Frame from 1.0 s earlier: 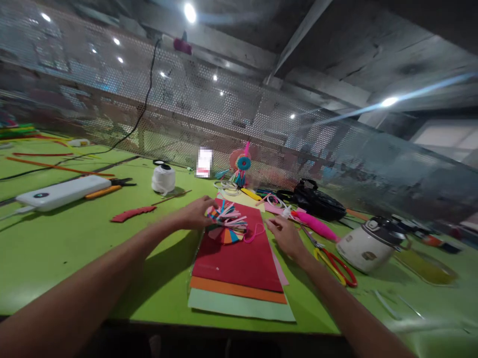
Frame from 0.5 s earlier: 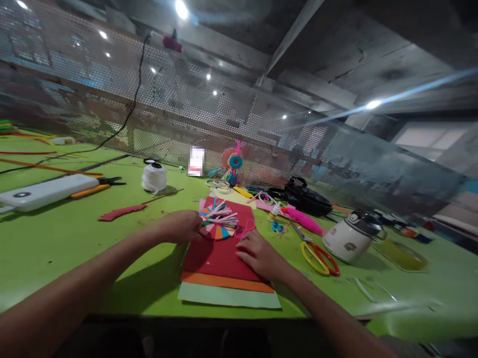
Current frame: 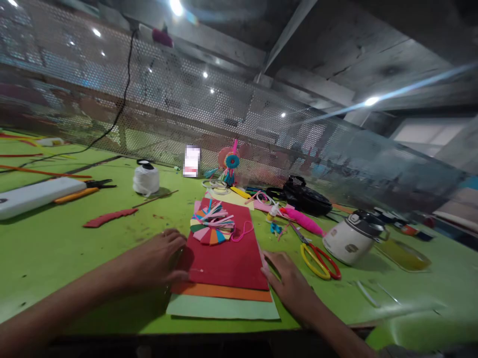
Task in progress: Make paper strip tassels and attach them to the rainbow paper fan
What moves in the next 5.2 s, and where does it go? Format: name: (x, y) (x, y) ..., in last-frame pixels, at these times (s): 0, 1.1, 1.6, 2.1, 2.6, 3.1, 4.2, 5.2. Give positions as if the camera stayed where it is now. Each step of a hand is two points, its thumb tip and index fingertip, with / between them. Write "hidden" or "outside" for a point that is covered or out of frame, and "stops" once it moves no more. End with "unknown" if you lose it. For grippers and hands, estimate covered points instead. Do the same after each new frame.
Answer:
small glue bottle: (273, 212) (273, 212) (273, 212) (273, 212) (273, 212) (273, 212) hidden (195, 179)
left hand: (187, 279)/(188, 254) (191, 242)/(192, 228) (181, 216)/(187, 211) (196, 223)/(205, 217) unknown
right hand: (266, 267)/(261, 252) (274, 262)/(270, 261) (272, 264)/(268, 266) (268, 263)/(265, 266) (252, 214)/(258, 229) (225, 212)/(224, 213) unknown

